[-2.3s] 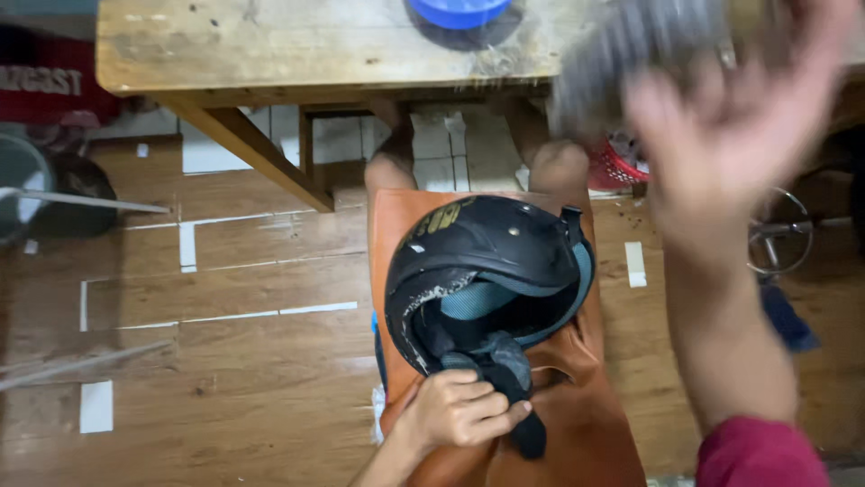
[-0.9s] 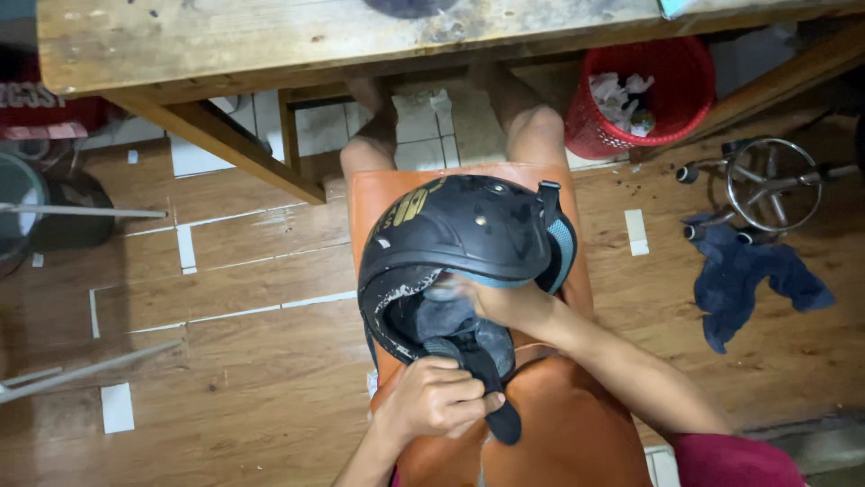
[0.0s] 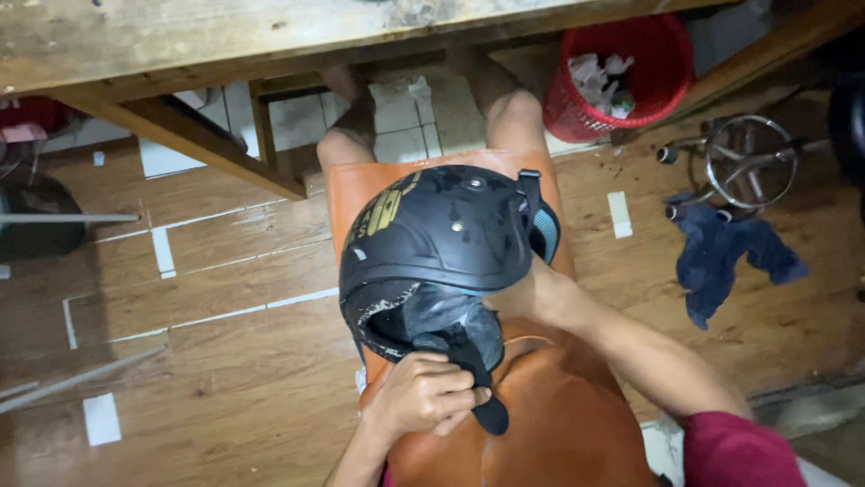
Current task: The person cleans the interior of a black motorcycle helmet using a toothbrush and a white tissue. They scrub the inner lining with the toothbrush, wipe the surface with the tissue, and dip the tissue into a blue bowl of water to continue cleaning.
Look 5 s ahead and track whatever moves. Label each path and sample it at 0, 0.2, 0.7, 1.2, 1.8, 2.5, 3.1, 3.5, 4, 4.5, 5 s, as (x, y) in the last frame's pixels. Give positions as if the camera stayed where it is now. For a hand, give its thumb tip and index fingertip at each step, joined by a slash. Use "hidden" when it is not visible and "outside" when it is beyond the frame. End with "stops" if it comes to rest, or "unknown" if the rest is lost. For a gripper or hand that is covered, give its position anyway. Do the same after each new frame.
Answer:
wooden scrub brush: (455, 295) (460, 298) (485, 314) (620, 333) (497, 289) (494, 307) (492, 324) (497, 330) (428, 344) (496, 365) (541, 360)
left hand: (477, 399)/(485, 404) (480, 396)/(487, 401) (479, 400)/(492, 400) (491, 389)/(480, 399) (496, 387)/(481, 399) (475, 406)/(482, 414) (448, 365)/(449, 359) (407, 346)/(312, 316) (396, 348)/(337, 295) (404, 360)/(342, 308) (395, 361)/(326, 313)
right hand: (459, 312)/(459, 310) (470, 309)/(451, 283) (489, 333)/(481, 299) (620, 349)/(603, 299) (502, 316)/(490, 293) (471, 333)/(477, 316) (487, 339)/(466, 310) (501, 339)/(485, 306) (441, 370)/(419, 344) (497, 389)/(464, 367) (547, 384)/(531, 352)

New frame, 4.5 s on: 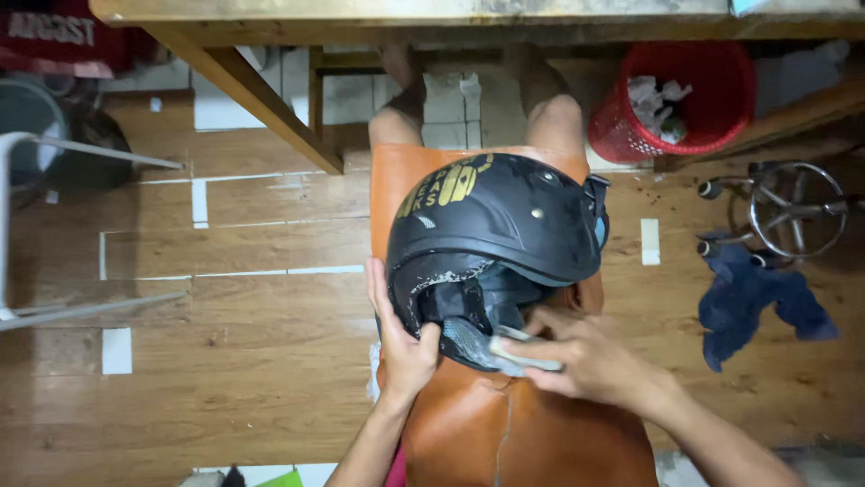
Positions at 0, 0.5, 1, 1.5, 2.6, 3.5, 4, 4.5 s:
black motorcycle helmet: (493, 254) (482, 254) (482, 252) (477, 248) (486, 245) (486, 252) stops
wooden scrub brush: (520, 352) (568, 352) outside outside (461, 307) (529, 326) (585, 293) (484, 309)
right hand: (517, 376)/(489, 348) (570, 376)/(561, 343) outside outside (469, 337)/(460, 310) (538, 349)/(528, 338) (577, 323)/(581, 290) (497, 329)/(476, 301)

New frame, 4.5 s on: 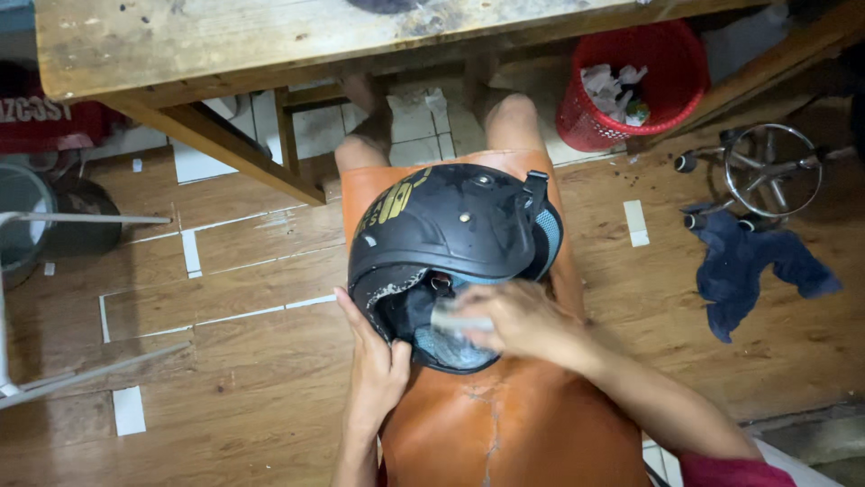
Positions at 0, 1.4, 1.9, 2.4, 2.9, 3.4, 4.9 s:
black motorcycle helmet: (453, 264) (450, 259) (446, 261) (441, 253) (440, 254) (446, 256) (421, 244)
wooden scrub brush: (457, 319) (502, 283) (454, 307) (481, 281) (462, 313) (450, 290) outside
left hand: (397, 352)/(340, 303) (459, 300)/(464, 291) (413, 281)/(451, 268) (445, 298)/(444, 266) (425, 290)/(435, 267) (429, 287)/(438, 263) (426, 329)/(457, 320)
right hand: (472, 337)/(448, 313) (492, 298)/(523, 252) (452, 315)/(443, 280) (469, 302)/(485, 264) (459, 329)/(451, 300) (444, 307)/(441, 279) outside

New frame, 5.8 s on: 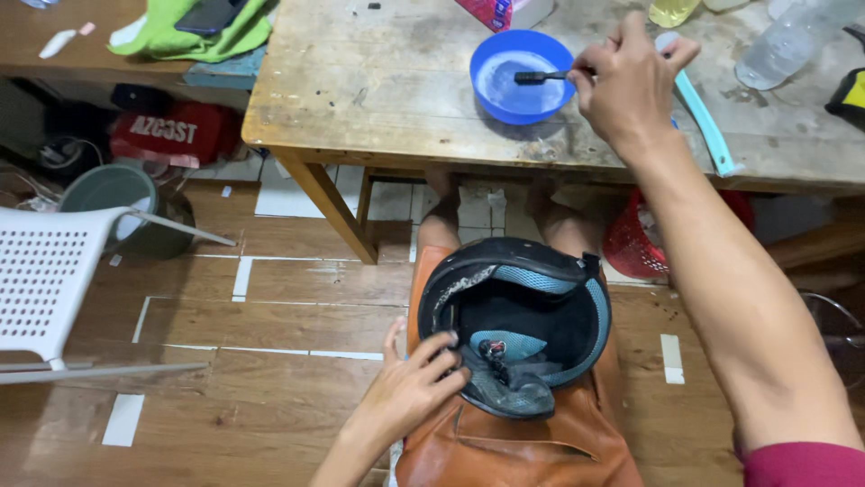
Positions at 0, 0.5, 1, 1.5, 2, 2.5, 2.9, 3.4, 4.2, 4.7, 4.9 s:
black motorcycle helmet: (514, 325) (520, 352) (524, 338) (527, 342) (525, 343) (526, 340) (528, 340) (522, 335) stops
black toothbrush: (565, 76) (699, 263) (600, 424) (588, 431) (592, 428) (595, 433) (574, 436) (621, 424) (638, 422) (650, 427) (663, 425)
left hand: (454, 387)/(462, 381) (516, 464)/(521, 461) (528, 448)/(537, 453) (534, 450)/(539, 456) (528, 452)/(535, 459) (530, 450)/(538, 458) (531, 449)/(540, 455) (531, 449)/(541, 450) (538, 454)/(543, 452) (534, 452)/(542, 453) (530, 452)/(540, 453)
right hand: (574, 71)/(583, 65) (723, 272)/(740, 268) (628, 461)/(613, 437) (600, 444)/(599, 448) (611, 445)/(606, 440) (615, 450)/(607, 451) (600, 446)/(595, 448) (607, 430)/(611, 423) (621, 422)/(649, 431) (644, 430)/(677, 439) (655, 425)/(688, 437)

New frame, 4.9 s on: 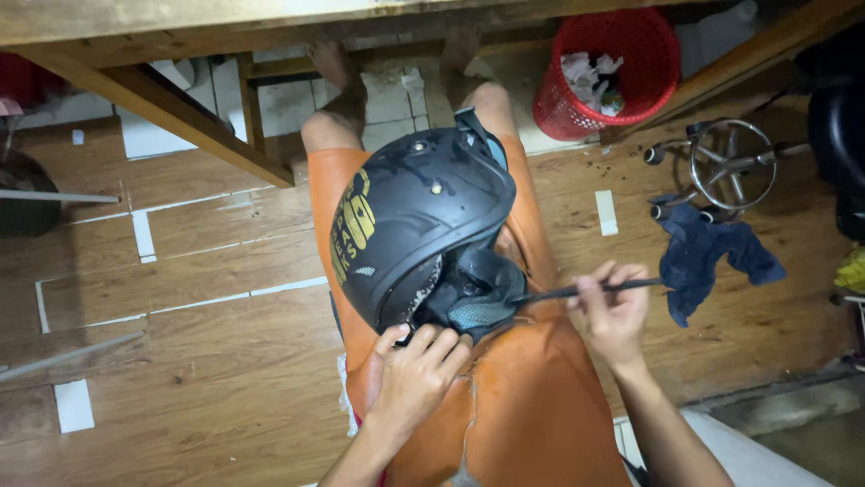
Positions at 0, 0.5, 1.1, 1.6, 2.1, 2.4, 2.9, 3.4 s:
black motorcycle helmet: (426, 233) (428, 231) (407, 241) (402, 235) (406, 222) (413, 223) stops
black toothbrush: (584, 289) (531, 307) (679, 206) outside outside outside (540, 296) (572, 281)
left hand: (454, 350)/(463, 348) (457, 351)/(464, 352) (435, 353)/(447, 351) (446, 332)/(456, 313) (455, 331)/(458, 306) (450, 339)/(460, 316) (450, 333)/(461, 347) (444, 333)/(465, 345)
right hand: (579, 289)/(611, 293) (542, 301)/(568, 301) (699, 201)/(724, 221) outside outside outside (549, 298)/(579, 294) (567, 287)/(600, 280)

